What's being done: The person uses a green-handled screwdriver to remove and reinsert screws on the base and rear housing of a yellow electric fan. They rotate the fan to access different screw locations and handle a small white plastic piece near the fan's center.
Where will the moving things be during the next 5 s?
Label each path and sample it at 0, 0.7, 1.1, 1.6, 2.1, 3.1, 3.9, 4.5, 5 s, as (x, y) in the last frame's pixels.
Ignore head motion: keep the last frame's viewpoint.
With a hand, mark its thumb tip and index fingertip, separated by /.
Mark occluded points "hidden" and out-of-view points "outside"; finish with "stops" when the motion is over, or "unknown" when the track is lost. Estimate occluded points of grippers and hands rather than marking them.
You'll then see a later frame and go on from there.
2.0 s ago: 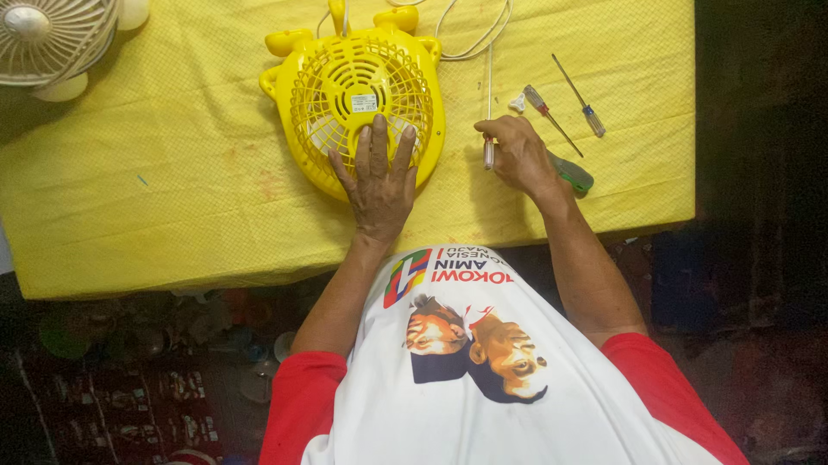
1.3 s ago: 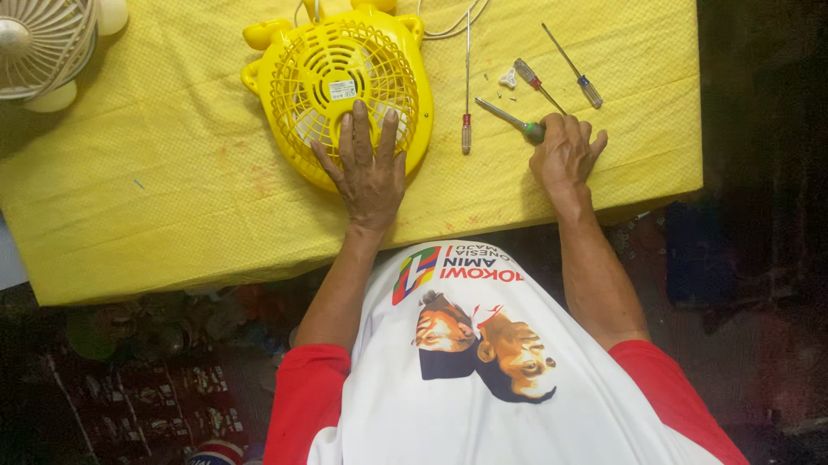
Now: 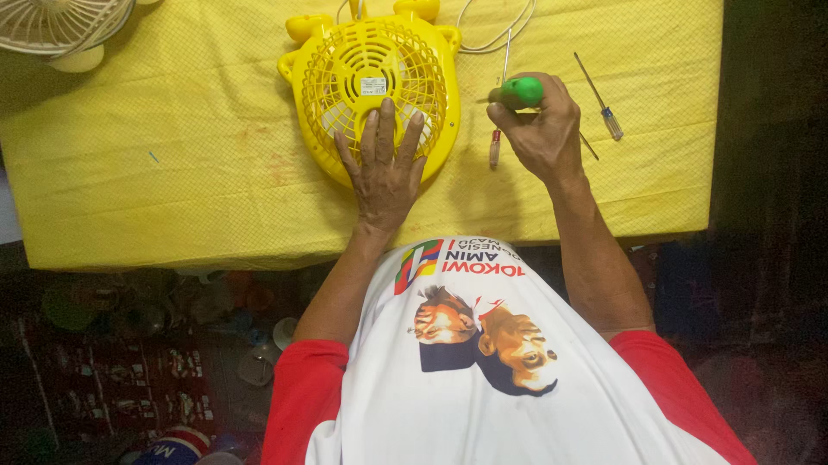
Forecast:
green-handled screwdriver: (512, 94) (527, 88) (504, 88) (492, 89) (491, 92) (475, 95) (477, 94) (469, 103) (469, 99)
left hand: (423, 157)/(419, 117) (423, 157)/(424, 121) (427, 159)/(423, 121) (426, 158)/(423, 122) (427, 159)/(422, 123) (425, 159)/(421, 124) (424, 159)/(422, 124) (438, 140)/(428, 120) (458, 129)/(454, 100)
right hand: (491, 102)/(502, 85) (502, 105)/(516, 88) (480, 107)/(529, 40) (470, 110)/(508, 47) (461, 118)/(507, 49) (463, 109)/(470, 66) (474, 116)/(477, 61) (451, 123)/(462, 71) (456, 112)/(462, 66)

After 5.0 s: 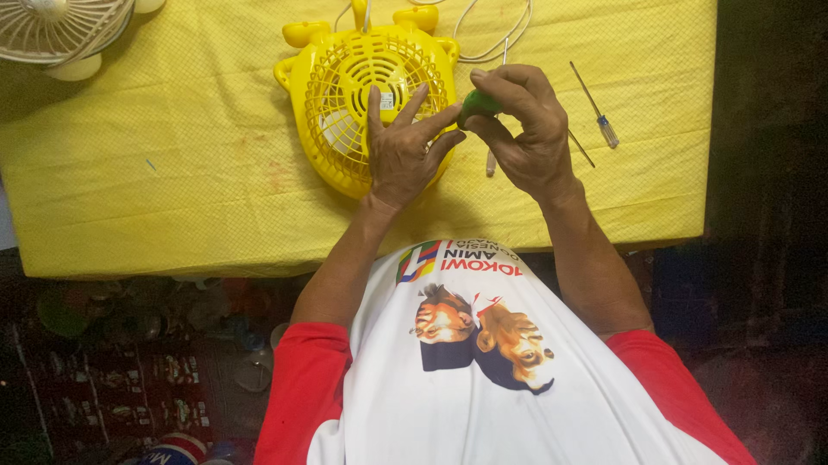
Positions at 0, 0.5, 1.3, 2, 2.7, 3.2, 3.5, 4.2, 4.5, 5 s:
left hand: (465, 137)/(461, 109) (466, 139)/(460, 109) (469, 140)/(461, 105) (465, 137)/(461, 107) (470, 124)/(468, 98) (464, 122)/(459, 95) (468, 121)/(462, 90) (471, 127)/(460, 99) stops
right hand: (463, 120)/(471, 75) (468, 121)/(469, 80) (464, 137)/(472, 85) (482, 130)/(471, 84) (481, 120)/(487, 78) (475, 121)/(486, 69) (475, 111)/(479, 70) (470, 117)/(479, 73) (478, 123)/(479, 70) (468, 117)/(491, 65)

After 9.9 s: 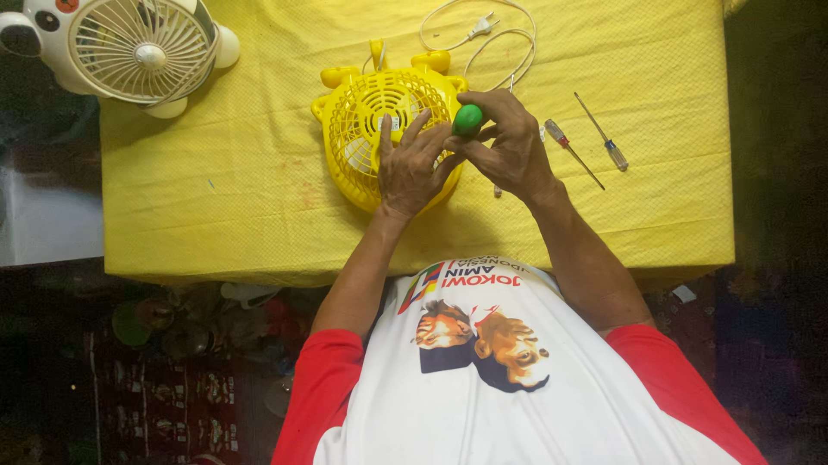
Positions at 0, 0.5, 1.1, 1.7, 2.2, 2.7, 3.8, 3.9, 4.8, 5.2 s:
yellow electric fan: (391, 133) (398, 124) (400, 122) (389, 116) (387, 113) (389, 119) stops
green-handled screwdriver: (467, 124) (537, 92) (538, 140) (533, 146) (527, 152) (524, 173) (530, 144) stops
left hand: (462, 156)/(452, 127) (442, 160)/(447, 117) (450, 153)/(428, 101) (397, 164)/(423, 128) (412, 171)/(432, 148) (460, 186)/(464, 162) (450, 182)/(447, 152) stops
right hand: (448, 142)/(460, 97) (528, 88)/(551, 55) (534, 104)/(542, 105) (528, 109)/(555, 95) (519, 117)/(542, 105) (517, 120)/(516, 118) (474, 146)/(473, 143) (471, 149)/(469, 146) (464, 158)/(463, 141) (467, 163)/(464, 135)

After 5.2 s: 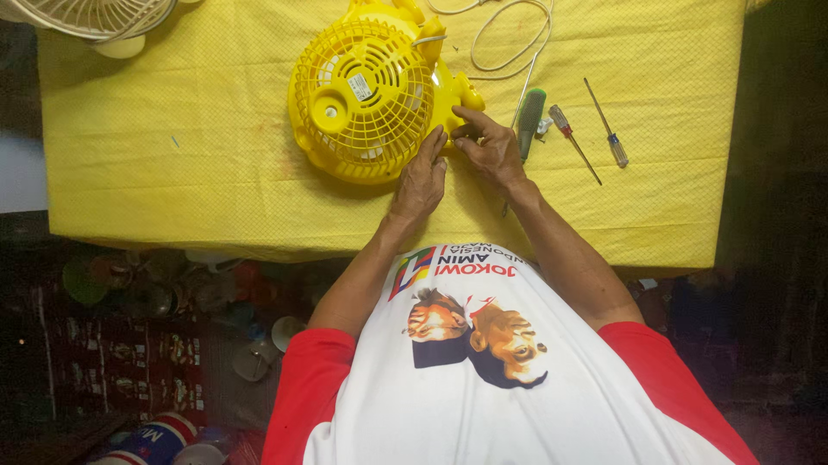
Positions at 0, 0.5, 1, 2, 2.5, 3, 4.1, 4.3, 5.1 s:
green-handled screwdriver: (527, 128) (527, 128) (527, 128) (527, 128) (527, 128) (527, 128) (528, 127) (530, 128) (528, 102)
left hand: (441, 164)/(438, 127) (440, 165)/(438, 128) (441, 165)/(438, 129) (441, 166)/(439, 129) (442, 164)/(440, 126) (434, 164)/(430, 130) (438, 171)/(453, 140) (438, 170)/(451, 136) (439, 167)/(441, 140)
right hand: (460, 143)/(459, 112) (460, 148)/(463, 136) (453, 142)/(458, 138) (458, 141)/(460, 135) (465, 142)/(463, 133) (456, 141)/(460, 135) (514, 129)/(537, 96) (518, 134)/(545, 93) (517, 116)/(528, 86)

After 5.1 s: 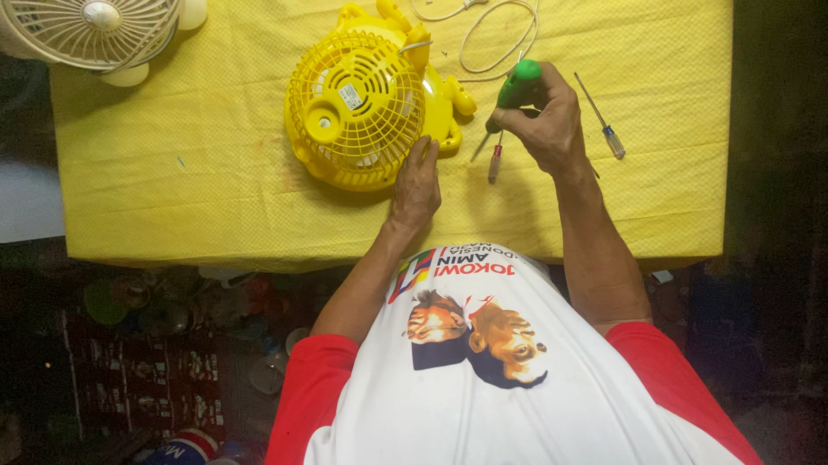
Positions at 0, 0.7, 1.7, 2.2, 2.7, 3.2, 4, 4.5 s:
left hand: (432, 171)/(433, 144) (431, 169)/(432, 143) (432, 171)/(433, 143) (433, 174)/(433, 143) (431, 175)/(431, 147) (436, 177)/(432, 150) (436, 175)/(433, 148) (447, 159)/(448, 149)
right hand: (500, 115)/(510, 85) (487, 127)/(497, 96) (488, 125)/(498, 89) (487, 116)/(498, 83) (501, 108)/(524, 70) (494, 108)/(522, 67) (502, 110)/(529, 72) (519, 97)/(559, 43)

